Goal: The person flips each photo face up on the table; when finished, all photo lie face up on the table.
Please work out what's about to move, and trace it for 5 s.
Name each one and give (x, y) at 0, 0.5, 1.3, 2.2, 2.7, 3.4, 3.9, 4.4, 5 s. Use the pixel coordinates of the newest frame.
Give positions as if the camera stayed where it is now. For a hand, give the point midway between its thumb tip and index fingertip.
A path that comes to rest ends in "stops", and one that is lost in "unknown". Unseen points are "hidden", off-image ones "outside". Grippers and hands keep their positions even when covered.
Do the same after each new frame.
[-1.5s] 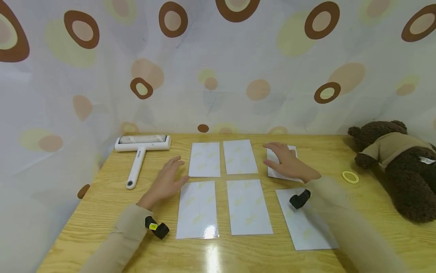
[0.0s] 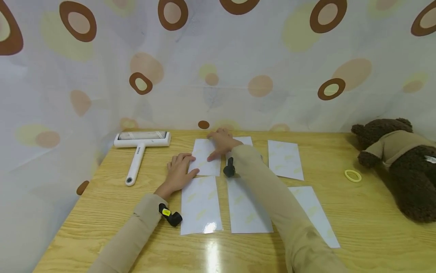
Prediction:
red desert vehicle photo: (244, 143) (244, 143) (244, 143) (244, 143) (244, 143) (244, 143) (244, 143) (246, 158) (243, 153)
left hand: (203, 162) (195, 157) (201, 150) (203, 164) (203, 165) (209, 155) (230, 155) (238, 161) (234, 154)
right hand: (213, 147) (211, 141) (203, 137) (213, 148) (214, 154) (228, 145) (247, 141) (246, 143) (248, 140)

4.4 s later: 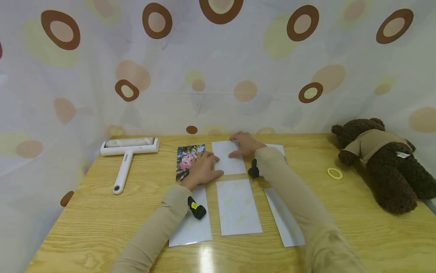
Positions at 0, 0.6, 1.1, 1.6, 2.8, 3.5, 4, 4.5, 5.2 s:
sunset reeds photo: (277, 150) (277, 150) (277, 150) (277, 150) (277, 150) (277, 150) (277, 150) (277, 150) (284, 159)
left hand: (227, 164) (222, 157) (224, 152) (228, 148) (232, 166) (232, 167) (244, 167) (270, 165) (270, 168)
right hand: (234, 146) (236, 143) (233, 136) (225, 139) (239, 152) (240, 154) (254, 150) (268, 147) (274, 150)

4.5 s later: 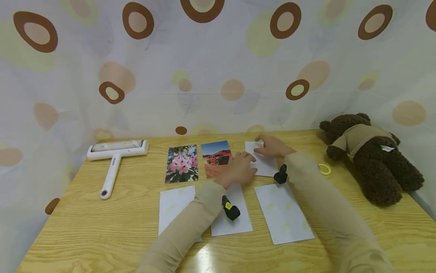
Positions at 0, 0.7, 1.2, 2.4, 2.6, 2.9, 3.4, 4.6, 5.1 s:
left hand: (260, 163) (260, 166) (259, 166) (258, 153) (265, 153) (272, 155) (270, 159) (262, 165) (251, 166)
right hand: (258, 146) (264, 148) (266, 150) (256, 140) (260, 138) (266, 134) (272, 138) (267, 154) (260, 152)

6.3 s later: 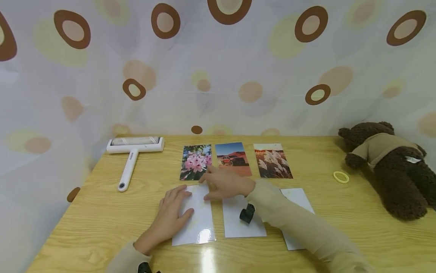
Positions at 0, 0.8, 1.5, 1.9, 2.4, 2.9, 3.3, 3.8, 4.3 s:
left hand: (198, 200) (181, 191) (192, 186) (194, 185) (202, 198) (201, 205) (200, 205) (197, 200) (213, 201)
right hand: (207, 190) (201, 194) (194, 190) (194, 189) (205, 191) (207, 199) (208, 201) (221, 194) (249, 187)

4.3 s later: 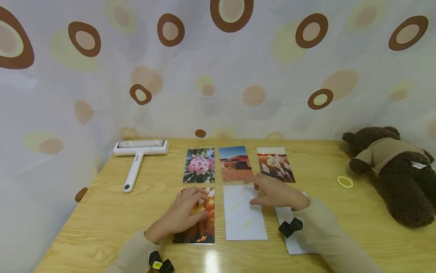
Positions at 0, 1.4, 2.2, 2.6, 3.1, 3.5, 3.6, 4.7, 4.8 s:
red tulip photo: (294, 229) (294, 229) (294, 229) (294, 229) (294, 229) (294, 229) (294, 229) (294, 229) (306, 225)
left hand: (215, 203) (238, 199) (247, 193) (252, 207) (247, 214) (244, 213) (244, 213) (291, 226) (297, 229)
right hand: (250, 190) (254, 189) (250, 190) (255, 192) (255, 197) (253, 198) (253, 199) (295, 200) (298, 202)

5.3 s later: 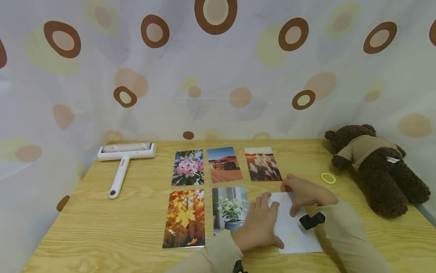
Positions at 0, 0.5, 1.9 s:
red tulip photo: (294, 222) (286, 213) (279, 214)
left hand: (284, 220) (277, 191) (278, 211)
right hand: (288, 201) (286, 188) (284, 194)

